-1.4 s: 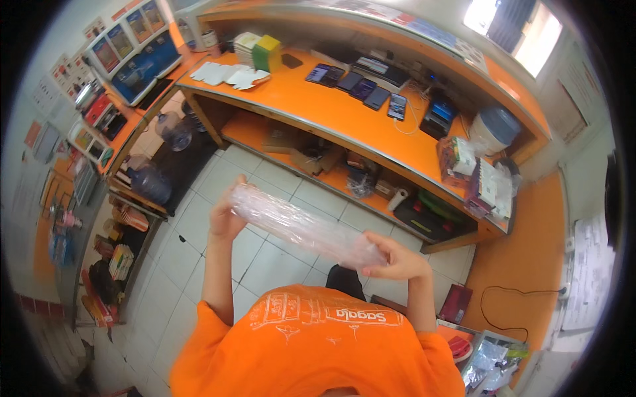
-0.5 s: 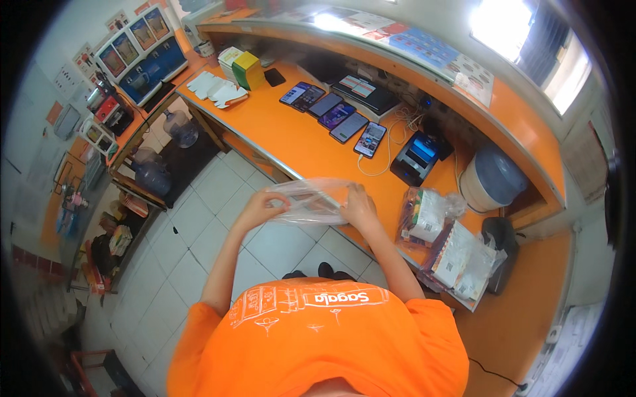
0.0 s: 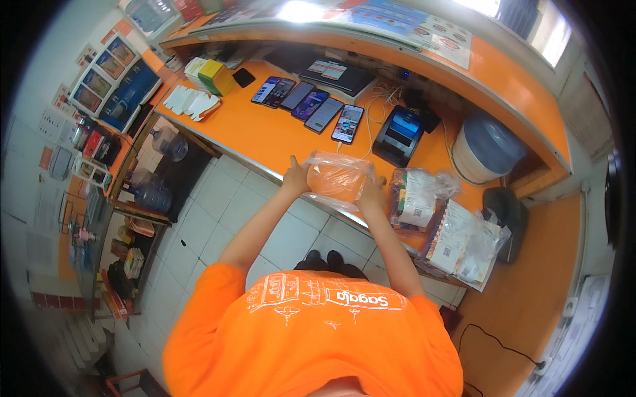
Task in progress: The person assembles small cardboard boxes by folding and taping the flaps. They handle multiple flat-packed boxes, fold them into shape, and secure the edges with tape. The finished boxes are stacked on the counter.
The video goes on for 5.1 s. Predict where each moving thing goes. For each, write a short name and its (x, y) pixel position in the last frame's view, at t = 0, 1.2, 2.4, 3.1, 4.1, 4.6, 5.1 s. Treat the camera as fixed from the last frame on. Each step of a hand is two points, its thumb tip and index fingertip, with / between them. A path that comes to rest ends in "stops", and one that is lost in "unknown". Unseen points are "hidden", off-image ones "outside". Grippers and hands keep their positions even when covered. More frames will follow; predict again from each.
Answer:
clear plastic bag: (336, 180) (349, 186) (354, 174) (351, 165) (351, 165) hidden hidden
white, green and yellow cardboard food box: (201, 105) (201, 105) (201, 105) (201, 105) (201, 105) (205, 104) (147, 133)
left hand: (306, 189)/(312, 151) (333, 186)/(336, 178) (361, 187)/(368, 171) (325, 269)/(328, 273) (222, 251)/(228, 257) (172, 179)/(173, 175) (158, 129)/(162, 127)
right hand: (357, 197)/(369, 168) (350, 192)/(352, 185) (360, 256)/(370, 243) (354, 265)/(364, 255) (211, 159)/(213, 144) (211, 121)/(212, 116) (153, 111)/(148, 108)

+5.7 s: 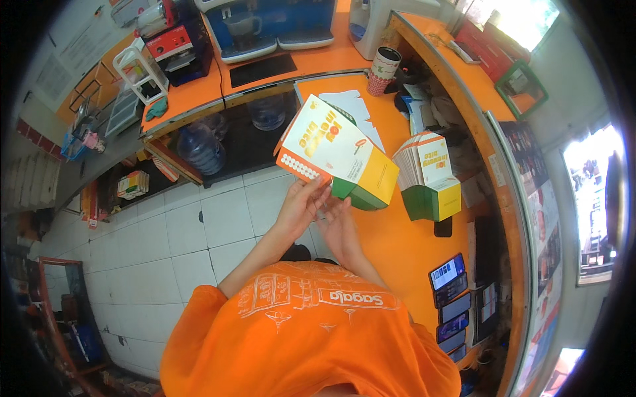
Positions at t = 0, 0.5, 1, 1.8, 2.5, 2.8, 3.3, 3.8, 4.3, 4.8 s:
white, green and yellow cardboard food box: (338, 154) (339, 166) (334, 172) (283, 170) (298, 192) (294, 171) (303, 176) (312, 196) (297, 208) (307, 216)
left hand: (318, 175)/(325, 172) (324, 201)/(327, 184) (342, 214)/(343, 213) (317, 184)/(306, 169) (322, 206)/(314, 192) (323, 194)/(315, 179) (319, 183)/(317, 182) (298, 177)/(294, 169) (316, 189)/(311, 172) (317, 190)/(318, 172)
right hand: (339, 199)/(328, 191) (351, 188)/(351, 183) (341, 193)/(343, 188) (345, 189)/(347, 184) (342, 189)/(344, 187) (340, 193)/(343, 189) (324, 202)/(326, 182) (333, 192)/(324, 181) (332, 187)/(331, 186) (331, 187)/(330, 183)

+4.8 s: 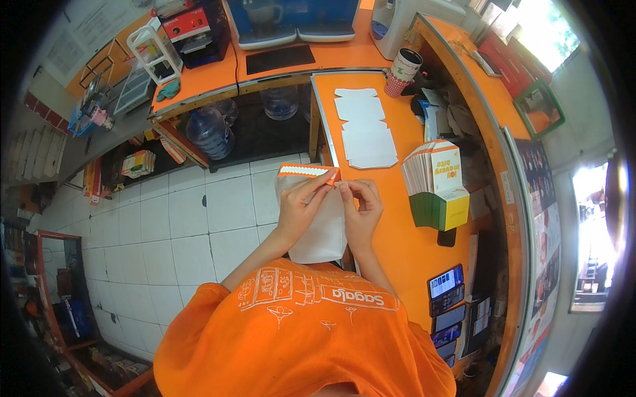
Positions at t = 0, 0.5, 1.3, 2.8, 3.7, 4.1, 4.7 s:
white, green and yellow cardboard food box: (315, 215) (318, 167) (328, 215) (322, 242) (315, 249) (310, 248) (308, 255)
left hand: (327, 189)/(330, 170) (323, 181)/(333, 161) (344, 167)/(340, 162) (323, 233)/(332, 223) (313, 237)/(317, 233) (312, 239)/(315, 236) (306, 265)/(307, 260)
right hand: (342, 187)/(341, 183) (337, 191)/(354, 171) (375, 181)/(360, 174) (341, 229)/(337, 222) (321, 241)/(326, 232) (324, 247)/(327, 239) (314, 268)/(318, 260)

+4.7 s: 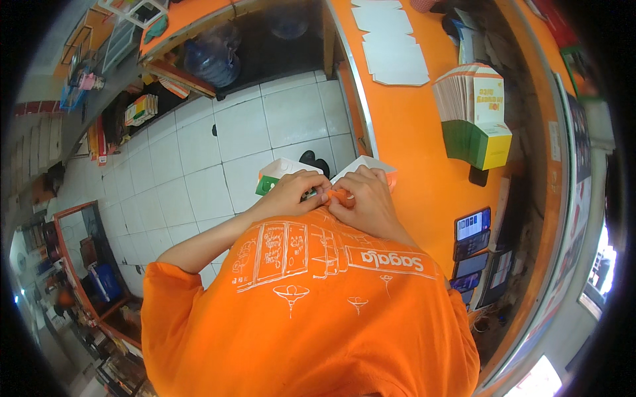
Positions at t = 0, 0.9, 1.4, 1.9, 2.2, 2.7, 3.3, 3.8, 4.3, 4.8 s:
white, green and yellow cardboard food box: (326, 187) (336, 189) (341, 182) (343, 177) (343, 176) (340, 175) (339, 177) (337, 180) (335, 178) (332, 177)
left hand: (324, 199)/(325, 193) (332, 184)/(334, 181) (335, 186)/(341, 183) (339, 185)/(343, 185) (336, 188)/(341, 185) (336, 189)/(339, 185) (336, 189)/(338, 187) (339, 192)/(338, 193) (331, 186)/(336, 187) (333, 185)/(339, 183)
right hand: (334, 203)/(338, 192) (355, 197)/(344, 190) (359, 205)/(349, 194) (357, 200)/(349, 190) (359, 201)/(354, 195) (356, 202)/(352, 195) (356, 202)/(352, 196) (349, 201)/(347, 197) (350, 199)/(344, 193) (351, 194)/(346, 188)

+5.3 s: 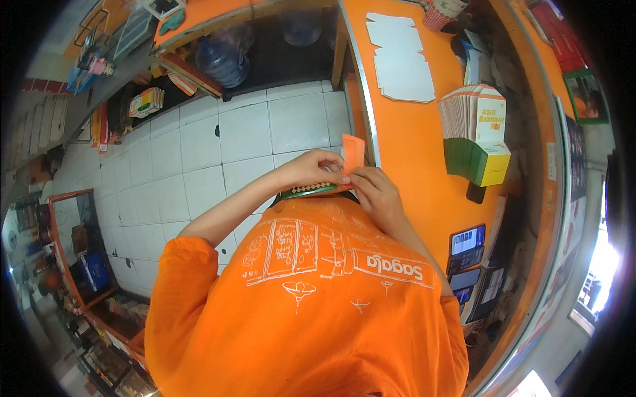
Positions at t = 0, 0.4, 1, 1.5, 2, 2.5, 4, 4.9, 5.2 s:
white, green and yellow cardboard food box: (333, 177) (342, 144) (371, 154) (353, 150) (369, 162) (425, 171) (478, 181) (488, 146) (487, 141)
left hand: (346, 182)/(347, 178) (342, 141)/(347, 127) (336, 160)/(336, 163) (362, 89)/(366, 100) (391, 114)/(392, 105) (417, 141)/(420, 121) (463, 143)/(469, 136) (501, 137)/(503, 121) (501, 130)/(507, 119)
right hand: (356, 188)/(352, 177) (355, 183)/(384, 140) (406, 145)/(408, 134) (380, 135)/(389, 126) (418, 127)/(399, 131) (429, 178)/(472, 178) (472, 229)/(460, 173) (451, 167)/(483, 162) (440, 160)/(474, 157)

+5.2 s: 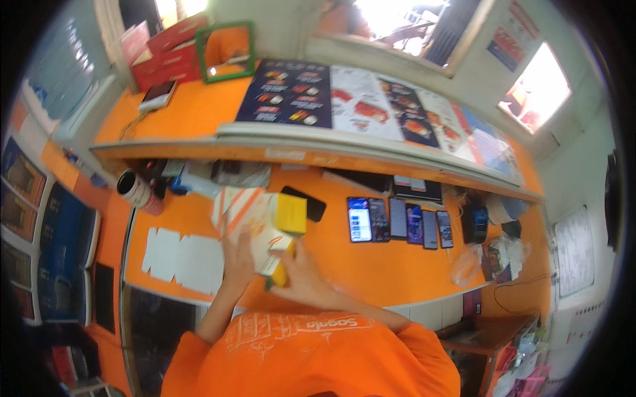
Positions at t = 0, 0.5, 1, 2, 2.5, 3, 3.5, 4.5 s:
white, green and yellow cardboard food box: (260, 238) (255, 214) (258, 221) (255, 206) stops
bagged food order with receipt: (496, 258) (496, 258) (496, 258) (496, 258) (496, 258) (497, 250) (501, 251) (541, 171)
left hand: (249, 227)/(241, 207) (237, 219)/(227, 197) (237, 233)/(233, 215) (429, 300)/(439, 284) (458, 312)/(455, 304) (493, 276)/(489, 268) (494, 271)/(488, 275) (428, 266)/(422, 262)
right hand: (275, 286)/(275, 249) (294, 235)/(274, 206) (261, 241)/(254, 212) (426, 334)/(440, 326) (502, 255)/(508, 256) (496, 256)/(499, 255) (497, 257)/(496, 254) (573, 111)/(569, 94)

